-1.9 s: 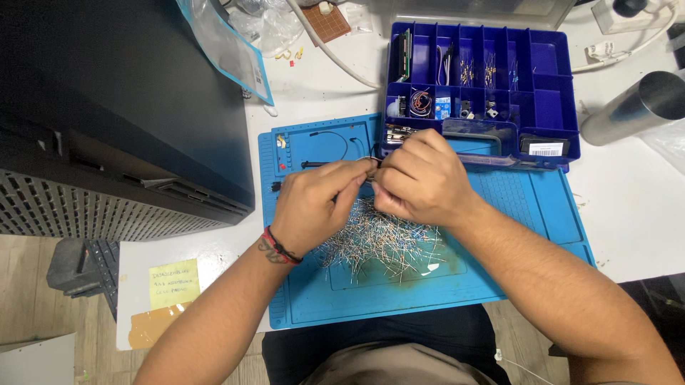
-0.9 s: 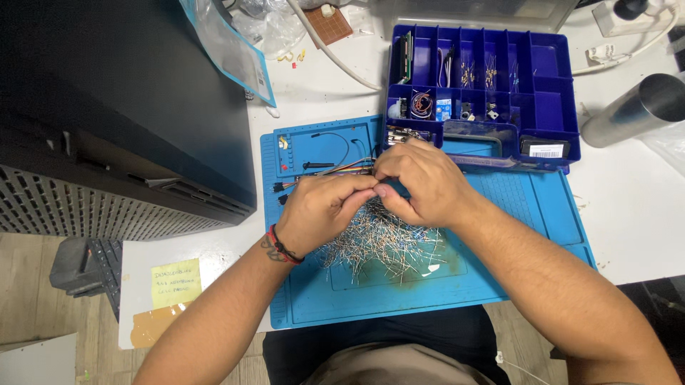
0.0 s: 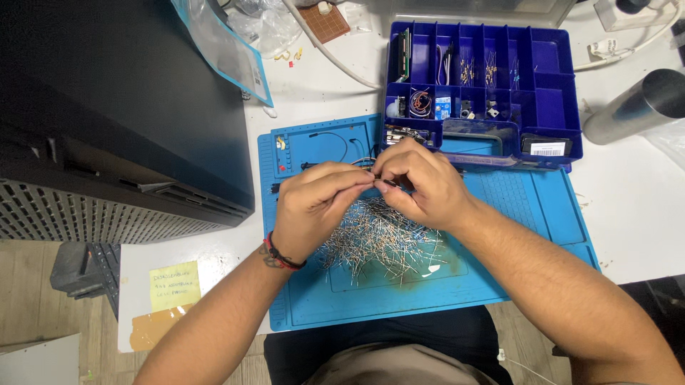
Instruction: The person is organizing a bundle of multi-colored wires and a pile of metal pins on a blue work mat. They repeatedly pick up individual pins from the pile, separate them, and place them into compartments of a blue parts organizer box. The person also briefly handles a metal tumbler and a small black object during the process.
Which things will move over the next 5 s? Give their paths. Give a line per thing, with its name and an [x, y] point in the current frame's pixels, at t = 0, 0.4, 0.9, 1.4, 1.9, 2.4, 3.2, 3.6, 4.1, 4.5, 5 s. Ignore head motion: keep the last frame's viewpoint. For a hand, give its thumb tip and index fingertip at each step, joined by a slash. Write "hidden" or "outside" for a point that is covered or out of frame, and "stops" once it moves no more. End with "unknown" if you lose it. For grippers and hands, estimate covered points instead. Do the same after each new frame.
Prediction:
small coil of thin brown wire: [376, 180] [372, 174] [378, 175] [371, 175] [372, 173] [371, 175] [368, 168] [369, 175] stops
left hand: [366, 181]/[376, 180] [363, 176]/[366, 168] [368, 181]/[377, 177] [360, 176]/[370, 176] [358, 172]/[367, 173] [361, 175]/[366, 169] [354, 168]/[364, 162] [363, 177]/[367, 170] [360, 178]/[368, 173] [361, 175]/[369, 166] [359, 173]/[364, 171]
right hand: [374, 181]/[382, 182] [377, 175]/[383, 171] [381, 164]/[387, 153] [372, 172]/[371, 170] [376, 174]/[379, 162] [371, 181]/[372, 168] [375, 164]/[375, 166] [375, 166]/[370, 167] [374, 168]/[369, 176] stops

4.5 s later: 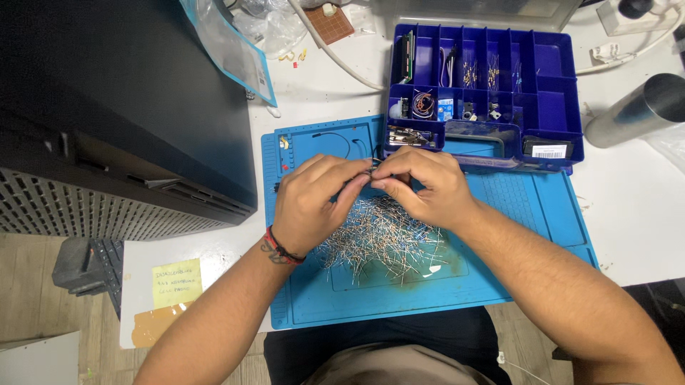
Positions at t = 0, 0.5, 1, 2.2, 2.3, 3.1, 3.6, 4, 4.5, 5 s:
left hand: [363, 174]/[371, 165] [361, 173]/[367, 171] [356, 167]/[356, 158] [367, 179]/[370, 166] [367, 179]/[370, 166] [364, 176]/[368, 164] [361, 170]/[361, 162] [358, 169]/[357, 157] [355, 166]/[351, 151] [357, 170]/[361, 161]
right hand: [374, 174]/[372, 176] [374, 170]/[368, 174] [368, 176]/[366, 155] [383, 161]/[382, 161] [384, 161]/[383, 162] [386, 157]/[367, 162] [375, 165]/[365, 156] [373, 167]/[364, 155] [377, 167]/[365, 156] [376, 169]/[368, 170]

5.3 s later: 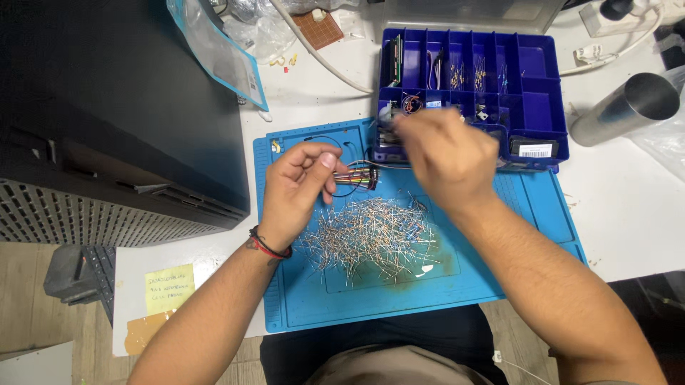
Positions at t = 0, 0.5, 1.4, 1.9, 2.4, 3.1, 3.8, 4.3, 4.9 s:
small coil of thin brown wire: [393, 123] [407, 106] hidden hidden [411, 107] stops
small resistor with metal leads: hidden hidden hidden hidden hidden hidden [357, 195] [369, 190] [367, 186]
left hand: [330, 158]/[340, 154] [329, 160]/[339, 162] [326, 158]/[338, 162] [319, 157]/[326, 143] [360, 209]/[365, 200] [364, 213]/[355, 216] [355, 193]/[354, 196] [362, 190]/[371, 189] [360, 185]/[368, 184]
right hand: [405, 124]/[397, 125] [422, 102]/[416, 102] [397, 118]/[406, 111] [394, 124]/[406, 115] [392, 158]/[394, 146] [382, 177]/[393, 185] [368, 189]/[367, 182] [370, 185]/[368, 187] [370, 180]/[368, 180]

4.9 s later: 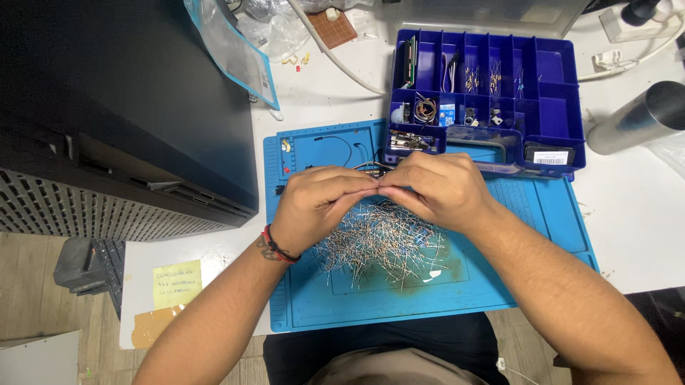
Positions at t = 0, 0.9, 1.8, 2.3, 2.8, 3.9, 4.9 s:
left hand: [370, 188]/[379, 186] [366, 185]/[376, 183] [367, 183]/[372, 177] [364, 180]/[372, 178] [361, 176]/[359, 162] [364, 221]/[368, 206] [368, 218]/[367, 213]
right hand: [381, 183]/[379, 182] [382, 179]/[379, 179] [383, 175]/[382, 177] [384, 175]/[383, 176] [482, 81]/[491, 91] [395, 160]/[390, 157] [394, 165]/[388, 164]

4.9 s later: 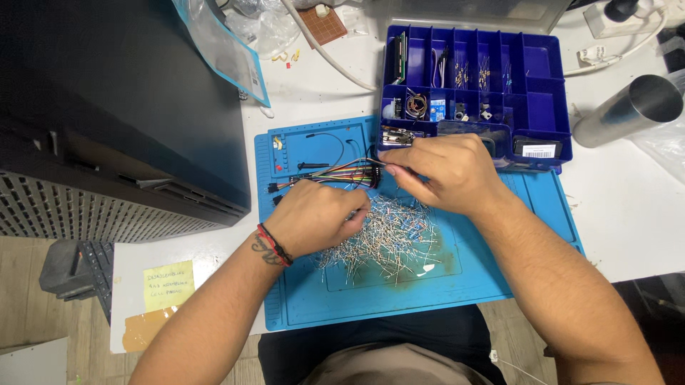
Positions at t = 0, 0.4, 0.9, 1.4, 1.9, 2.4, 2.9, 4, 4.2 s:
left hand: [361, 214]/[360, 208] [359, 210]/[362, 208] [368, 193]/[371, 186] [367, 186]/[369, 176] [364, 187]/[367, 184] [358, 186]/[361, 185] [358, 184]/[361, 182] stops
right hand: [386, 160]/[380, 159] [386, 161]/[381, 161] [375, 191]/[377, 177] [380, 176]/[380, 182] [379, 176]/[377, 181] [381, 173]/[382, 178] [376, 177]/[373, 176] [375, 184]/[378, 185] [393, 171]/[404, 177]

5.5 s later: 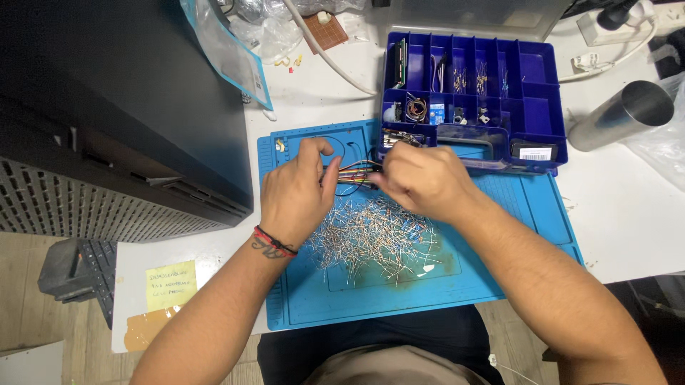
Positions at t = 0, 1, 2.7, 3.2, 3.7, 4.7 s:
left hand: [335, 161]/[325, 150] [314, 94]/[301, 71] unknown
right hand: [377, 169]/[405, 188] [365, 198]/[406, 199] [370, 183]/[412, 191] [370, 183]/[412, 191] [367, 188]/[407, 189] [370, 191]/[413, 197]

